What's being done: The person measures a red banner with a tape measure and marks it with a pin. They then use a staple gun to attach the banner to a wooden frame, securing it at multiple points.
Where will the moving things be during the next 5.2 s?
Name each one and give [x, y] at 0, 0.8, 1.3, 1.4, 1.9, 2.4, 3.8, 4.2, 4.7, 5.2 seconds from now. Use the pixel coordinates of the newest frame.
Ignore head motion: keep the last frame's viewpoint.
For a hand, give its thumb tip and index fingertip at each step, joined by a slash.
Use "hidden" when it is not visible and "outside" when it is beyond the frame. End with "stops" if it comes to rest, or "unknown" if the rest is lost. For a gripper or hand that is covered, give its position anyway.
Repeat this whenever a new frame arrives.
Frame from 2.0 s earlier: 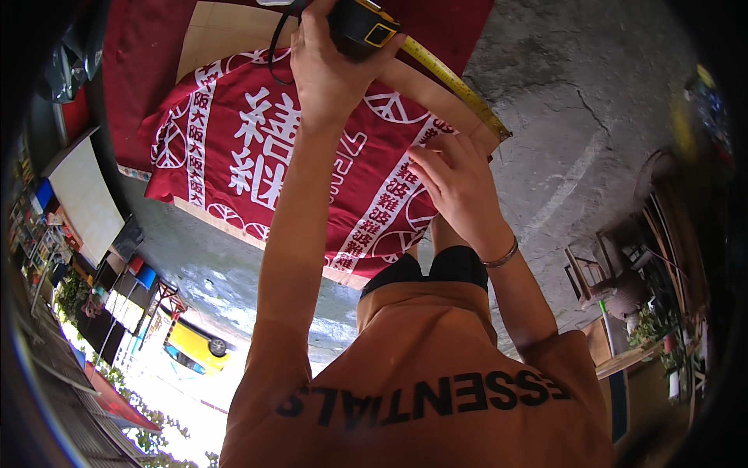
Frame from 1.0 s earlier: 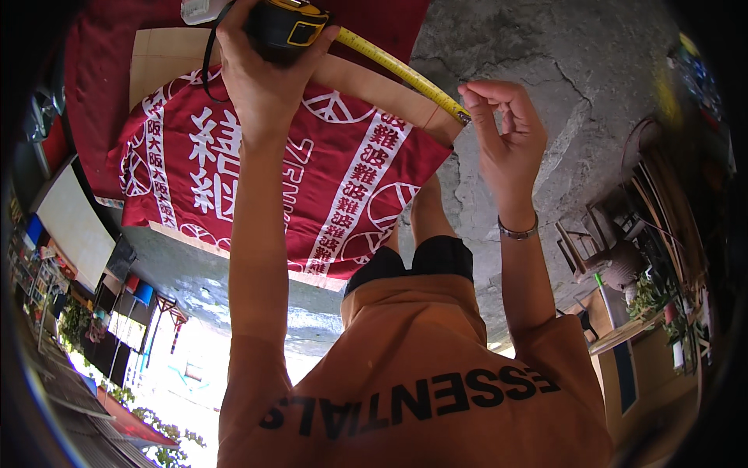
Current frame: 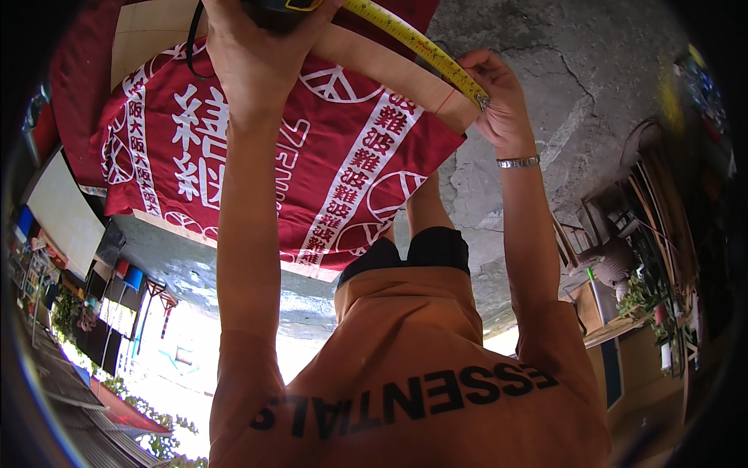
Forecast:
black and yellow tape measure: [280, 9] [271, 3] [266, 3] [265, 2] outside outside [268, 2] [267, 3] [267, 1] [255, 6]
right hand: [467, 73]/[459, 62] [430, 86]/[431, 71] [478, 92]/[441, 70] [476, 91]/[441, 69] [459, 97]/[449, 75] [444, 95]/[452, 73] [442, 94]/[451, 77] [444, 96]/[455, 80] stops

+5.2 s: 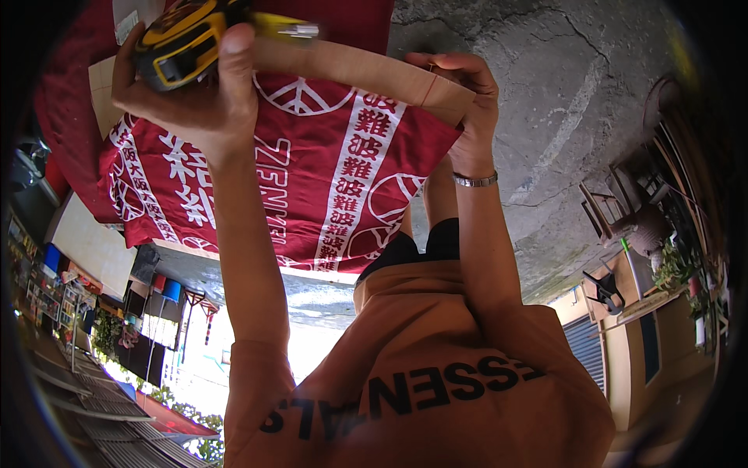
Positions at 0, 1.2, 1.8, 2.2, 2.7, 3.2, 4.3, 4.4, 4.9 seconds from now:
black and yellow tape measure: [187, 49] [257, 134] stops
left hand: [265, 25]/[139, 41] [397, 110]/[387, 75] [400, 109]/[391, 79] [401, 110]/[392, 79] [402, 107]/[392, 77] [401, 108]/[391, 79] [374, 154]/[366, 132] [360, 174]/[347, 157] [317, 259]/[312, 255]
right hand: [432, 85]/[443, 63] [432, 99]/[431, 83] [431, 103]/[426, 85] [429, 102]/[430, 87] [429, 101]/[427, 85] [432, 99]/[429, 84] [569, 87]/[558, 85] [576, 91]/[565, 88] [371, 135]/[339, 61]

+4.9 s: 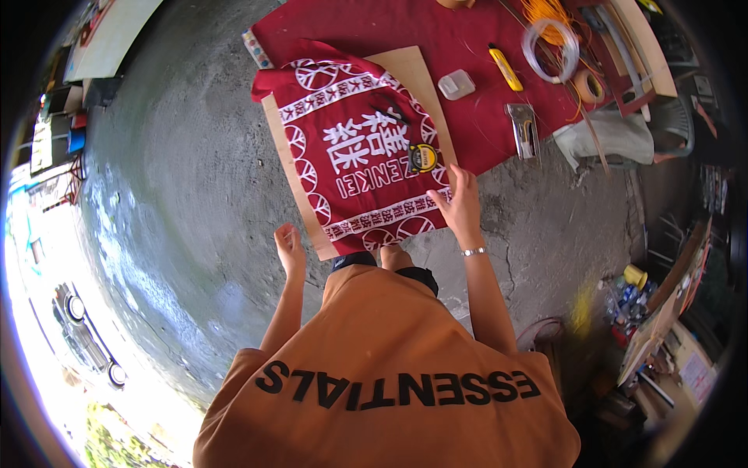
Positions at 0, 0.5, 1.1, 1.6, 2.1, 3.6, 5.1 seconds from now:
black and yellow tape measure: [423, 158] [476, 128] [480, 111] stops
red banner with white lettering: [360, 150] [360, 150] [360, 150] [367, 150] [363, 150] [379, 146] [313, 195]
thin plywood board: [362, 150] [362, 150] [362, 150] [362, 150] [362, 150] [362, 150] [320, 189]
left hand: [292, 229]/[287, 225] [304, 236]/[303, 233] [352, 255]/[349, 250] [350, 249]/[347, 250] [340, 245]/[339, 238] [355, 266]/[353, 263] [297, 279]/[301, 276]
right hand: [431, 192]/[453, 165] [459, 136]/[482, 117] [469, 213]/[475, 207] [457, 222]/[455, 221] [466, 209]/[464, 204] [457, 239]/[462, 236] [545, 124]/[547, 125]

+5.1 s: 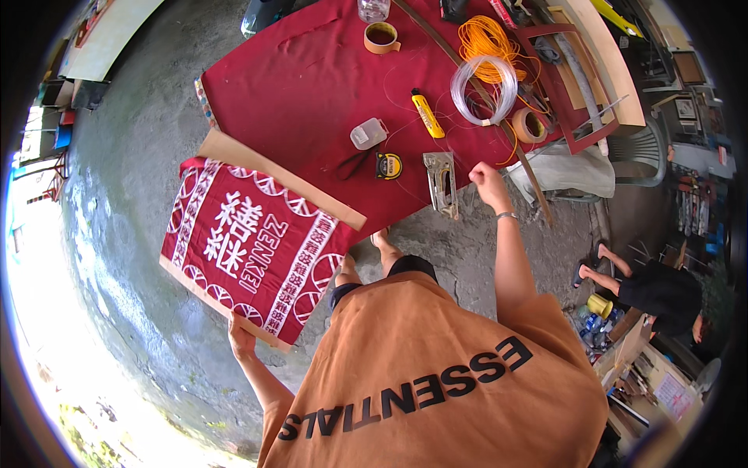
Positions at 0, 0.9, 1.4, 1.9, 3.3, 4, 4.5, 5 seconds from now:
red banner with white lettering: [243, 240] [289, 221] stops
thin plywood board: [250, 234] [293, 215] stops
coil of clear nylon line: [484, 90] [484, 90] [496, 90] [601, 35] [565, 17] [510, 46] stops
metal staple gun: [441, 183] [441, 183] [441, 183] [441, 183] [387, 156] [338, 88] stops
short strand of clear nylon line: [395, 99] [395, 99] [395, 99] [395, 99] [395, 99] [437, 114] [436, 300] [333, 413]
left hand: [231, 312]/[235, 309] [236, 281]/[245, 276] [247, 308]/[255, 306] [245, 297]/[251, 295] [375, 189]/[368, 193] [415, 117]/[388, 84] [344, 315]/[347, 324] [329, 413]/[332, 402]
right hand: [471, 171]/[475, 172] [481, 138]/[491, 141] [511, 92]/[517, 96] [626, 39]/[625, 42] [575, 45]/[584, 36] [463, 127]/[462, 129] [538, 275]/[536, 273] [350, 412]/[350, 415]

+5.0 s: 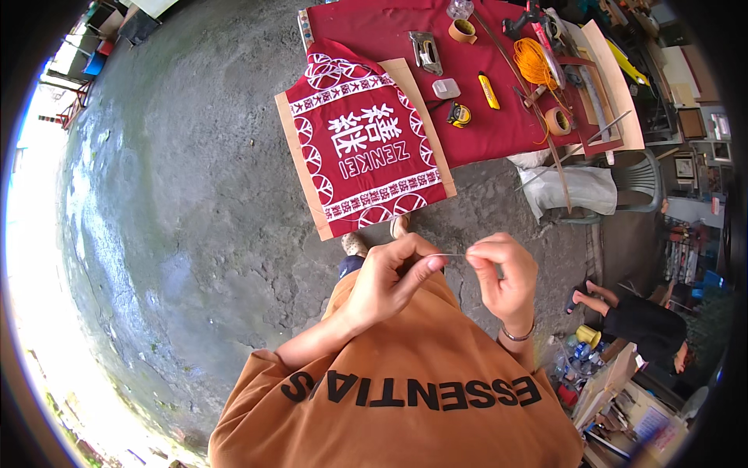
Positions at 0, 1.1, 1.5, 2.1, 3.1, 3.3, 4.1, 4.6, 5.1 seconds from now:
short strand of clear nylon line: [453, 254] [537, 220] [513, 204] [472, 180] [458, 180] [456, 181] [457, 183] [460, 185] [463, 187]
left hand: [439, 265]/[438, 257] [522, 220]/[517, 220] [504, 212]/[506, 218] [471, 191]/[469, 189] [457, 190]/[454, 191] [455, 189]/[452, 190] [454, 190]/[453, 192] [460, 195]/[467, 206] [467, 198]/[473, 211]
right hand: [471, 255]/[476, 252] [527, 223]/[526, 224] [512, 211]/[511, 206] [471, 183]/[473, 186] [457, 178]/[456, 175] [454, 179]/[454, 176] [451, 183]/[451, 180] [452, 186]/[451, 183] [459, 186]/[461, 194]

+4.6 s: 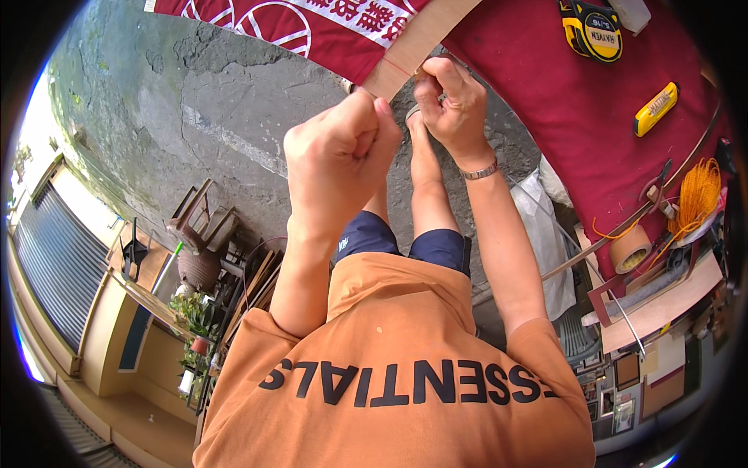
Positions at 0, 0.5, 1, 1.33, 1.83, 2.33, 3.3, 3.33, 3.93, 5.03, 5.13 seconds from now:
short strand of clear nylon line: [403, 89] [394, 105] [426, 97] [427, 80] [428, 76] [421, 74] [454, 67] [455, 66] [446, 71] [428, 67] [429, 67]
left hand: [383, 107]/[357, 144] [386, 130]/[351, 170] [392, 101]/[384, 77] [429, 77]/[437, 73] [428, 71]/[425, 52] [436, 66]/[434, 50] [431, 72]/[442, 56] [429, 71]/[440, 55] [433, 70]/[444, 63] [411, 64]/[422, 54] [411, 62]/[425, 59]
right hand: [419, 76]/[421, 70] [423, 90]/[414, 105] [436, 113]/[435, 119] [463, 92]/[452, 105] [429, 51]/[425, 68] [395, 36]/[391, 54] [453, 21]/[453, 31] [451, 23]/[452, 32] [450, 68]/[454, 61] [435, 65]/[424, 49] [437, 64]/[427, 48]

